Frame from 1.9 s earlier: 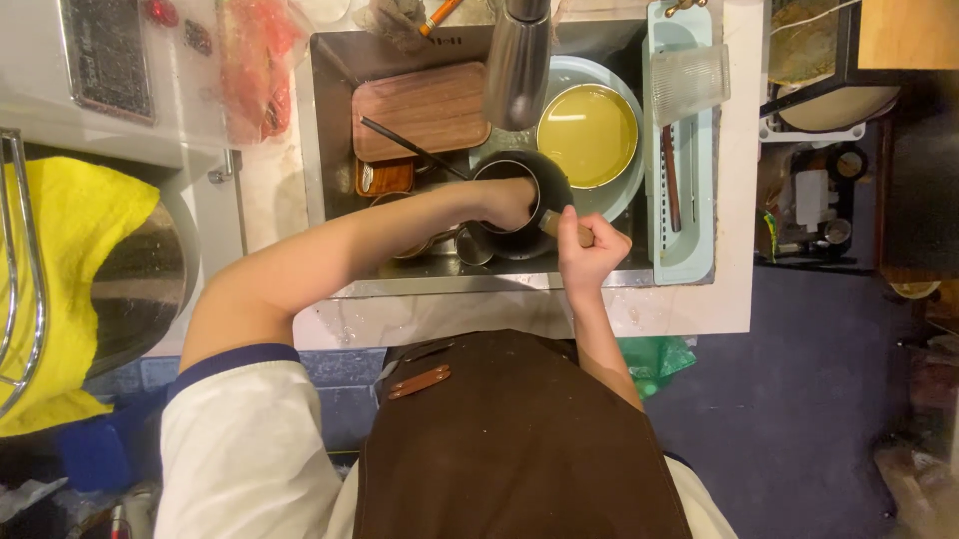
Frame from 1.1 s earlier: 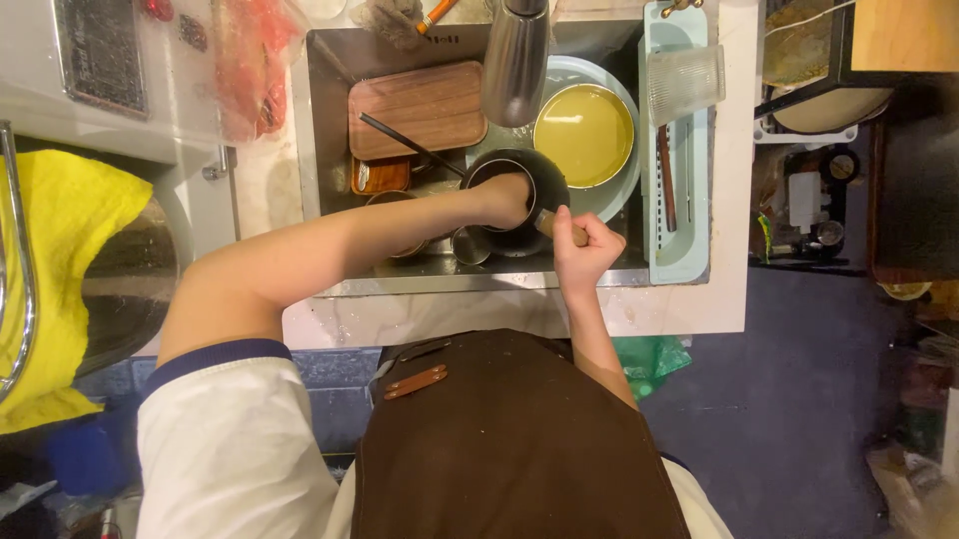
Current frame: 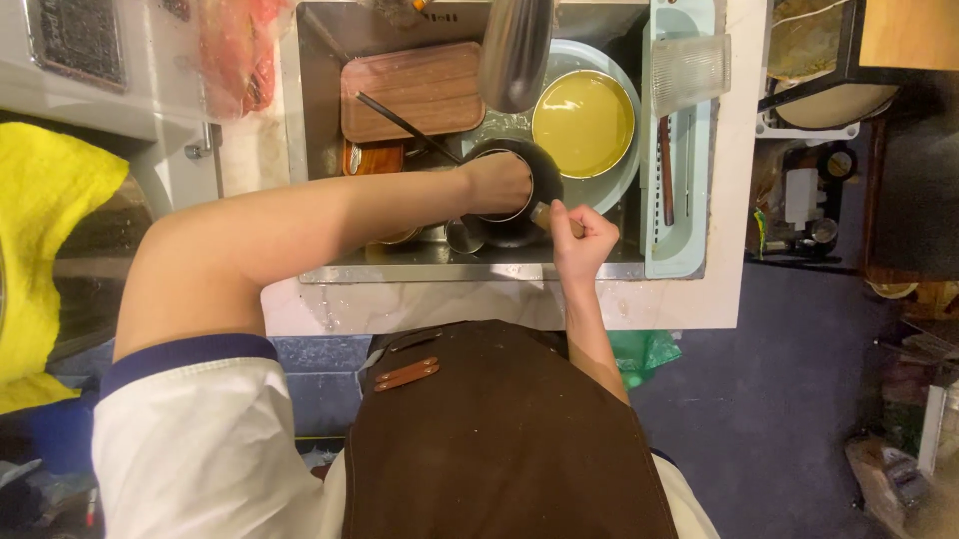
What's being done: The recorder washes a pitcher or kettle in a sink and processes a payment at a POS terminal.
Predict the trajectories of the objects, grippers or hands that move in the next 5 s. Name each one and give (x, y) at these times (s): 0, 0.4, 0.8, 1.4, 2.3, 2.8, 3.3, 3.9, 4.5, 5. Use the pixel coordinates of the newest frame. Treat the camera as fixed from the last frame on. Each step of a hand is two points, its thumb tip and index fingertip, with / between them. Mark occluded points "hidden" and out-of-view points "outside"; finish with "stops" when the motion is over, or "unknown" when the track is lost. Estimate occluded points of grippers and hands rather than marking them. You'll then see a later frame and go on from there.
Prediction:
black gooseneck kettle with wooden handle: (509, 192) (521, 197) (519, 191) (527, 190) (515, 230) (517, 221) (558, 189) (594, 167) (648, 85) (676, 52)
dark red scrubbing cloth: hidden hidden hidden hidden hidden hidden (525, 172) outside outside outside
left hand: (500, 198)/(498, 194) (496, 210)/(506, 205) (512, 200)/(519, 195) (504, 195)/(513, 188) (498, 237)/(498, 234) (506, 240)/(514, 235) (509, 185)/(501, 172) outside (489, 30)/outside (521, 43)/outside
right hand: (556, 204)/(564, 232) (580, 196)/(580, 223) (565, 202)/(566, 230) (576, 191)/(574, 217) (524, 255)/(552, 246) (531, 236)/(565, 244) (563, 200)/(595, 208) (558, 195)/(586, 211) (588, 174)/(605, 201) (598, 159)/(621, 200)

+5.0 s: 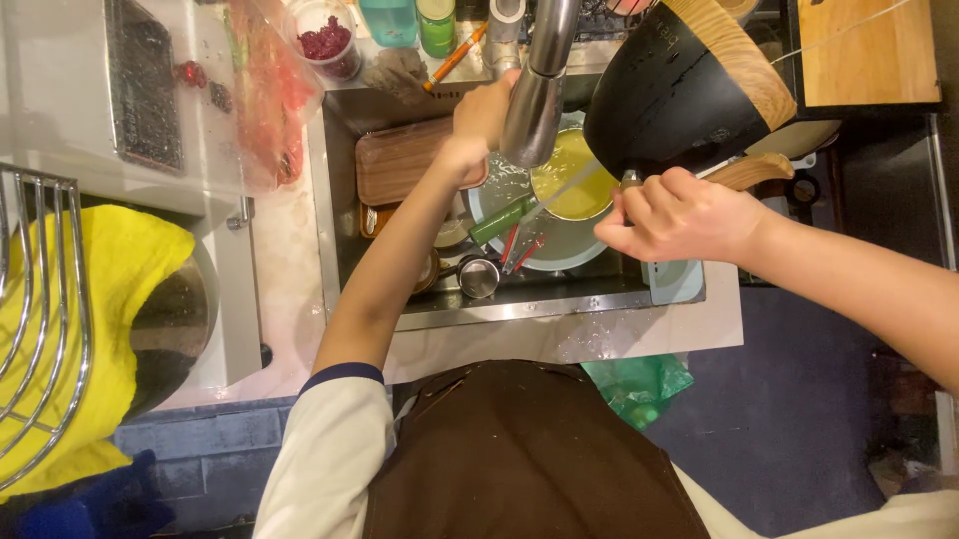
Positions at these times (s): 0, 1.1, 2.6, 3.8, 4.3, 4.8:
black gooseneck kettle with wooden handle: (682, 96) (561, 174) (521, 171) (500, 205) (490, 211) (524, 186)
left hand: (530, 102)/(525, 64) (526, 140)/(537, 130) (532, 220)/(536, 154) (494, 89)/(506, 60) (550, 133)/(526, 59) (528, 139)/(502, 62)
right hand: (625, 185)/(650, 216) (557, 157)/(590, 153) (569, 148)/(590, 161) (575, 174)/(596, 192) (557, 173)/(580, 185) (557, 171)/(586, 168)

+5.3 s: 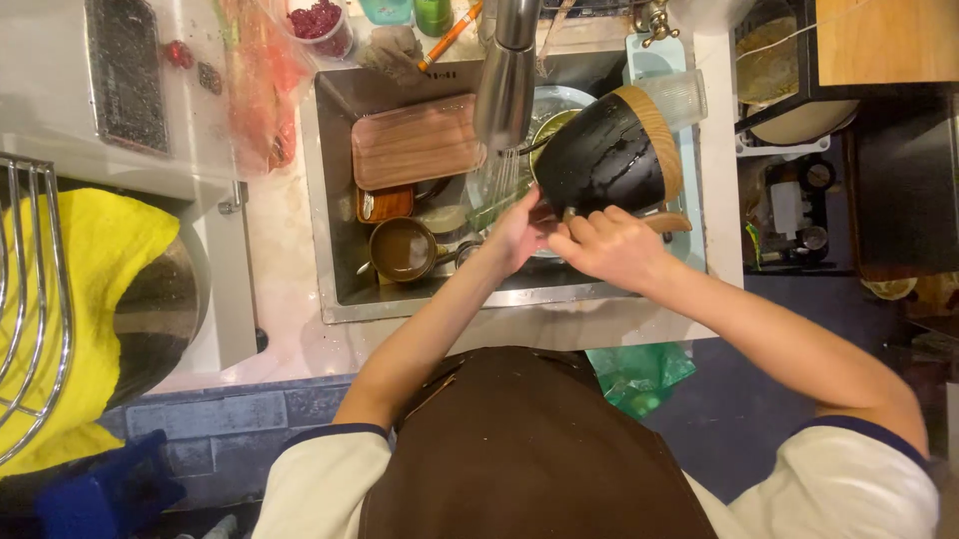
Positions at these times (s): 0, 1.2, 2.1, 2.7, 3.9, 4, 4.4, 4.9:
black gooseneck kettle with wooden handle: (605, 156) (582, 173) (528, 205) (457, 203) (570, 106) (568, 136) (486, 191) (495, 201)
left hand: (531, 185)/(552, 192) (496, 150)/(507, 150) (447, 160)/(456, 147) (371, 149)/(382, 132) (473, 129)/(480, 114) (482, 146)/(495, 142) (417, 133)/(415, 148) (418, 153)/(404, 171)
right hand: (571, 235)/(577, 232) (556, 223)/(591, 230) (602, 176)/(607, 215) (554, 168)/(556, 204) (585, 144)/(619, 129) (582, 147)/(622, 133) (560, 196)/(561, 198) (550, 196)/(561, 190)

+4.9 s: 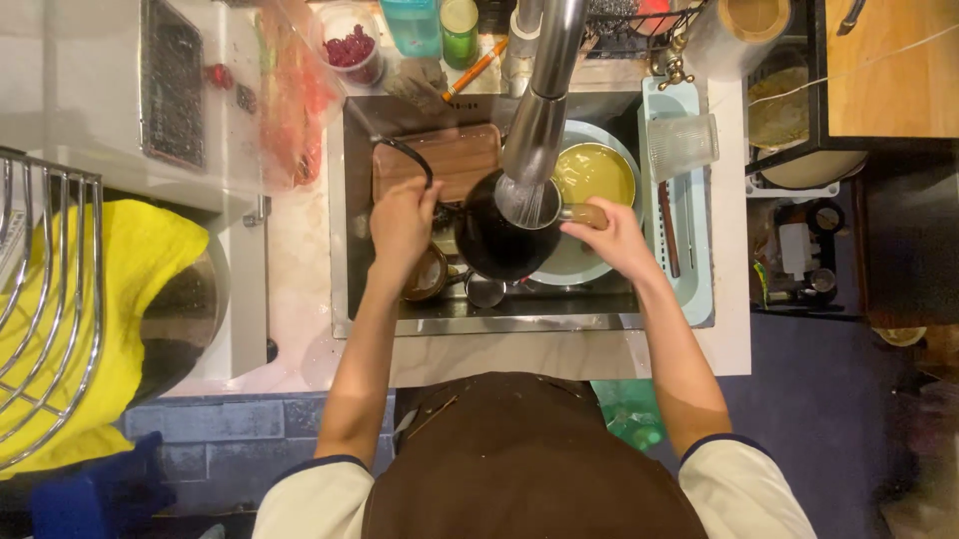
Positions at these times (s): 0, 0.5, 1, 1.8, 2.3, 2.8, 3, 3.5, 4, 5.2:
black gooseneck kettle with wooden handle: (506, 225) (548, 236) (657, 200) (676, 149) (555, 218) (565, 208) (560, 223) (488, 229) (457, 160) (507, 228)
left hand: (435, 175)/(420, 191) (493, 164)/(489, 175) (525, 187)/(541, 186) (520, 191)/(535, 196) (511, 180)/(502, 176) (483, 166)/(490, 150) (487, 171)/(496, 153) (423, 153)/(424, 131) (400, 120)/(405, 97) (428, 167)/(433, 146)
right hand: (560, 224)/(572, 218) (592, 271)/(613, 289) (619, 293)/(654, 304) (643, 262)/(674, 270) (530, 253)/(571, 264) (577, 203)/(602, 244) (595, 194)/(612, 238) (584, 198)/(593, 237) (545, 186)/(531, 190) (593, 191)/(594, 221)

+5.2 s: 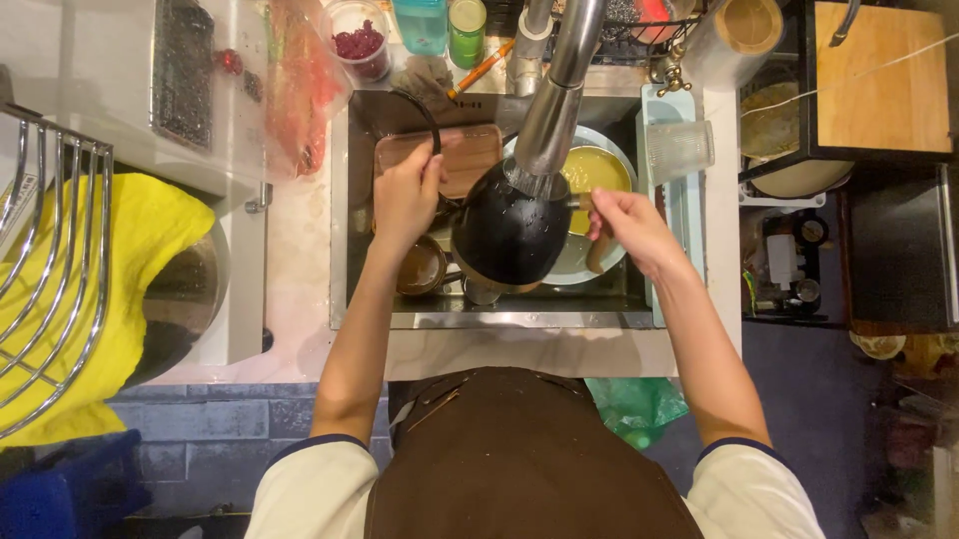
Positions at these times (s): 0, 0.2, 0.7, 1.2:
black gooseneck kettle with wooden handle: (512, 223) (514, 208) (527, 229) (540, 232)
left hand: (438, 160)/(443, 140) (441, 162)/(445, 152) (448, 189)/(452, 185) (477, 172)/(482, 168)
right hand: (597, 190)/(597, 219) (588, 218)/(583, 229) (587, 214)/(582, 220) (605, 233)/(610, 250)

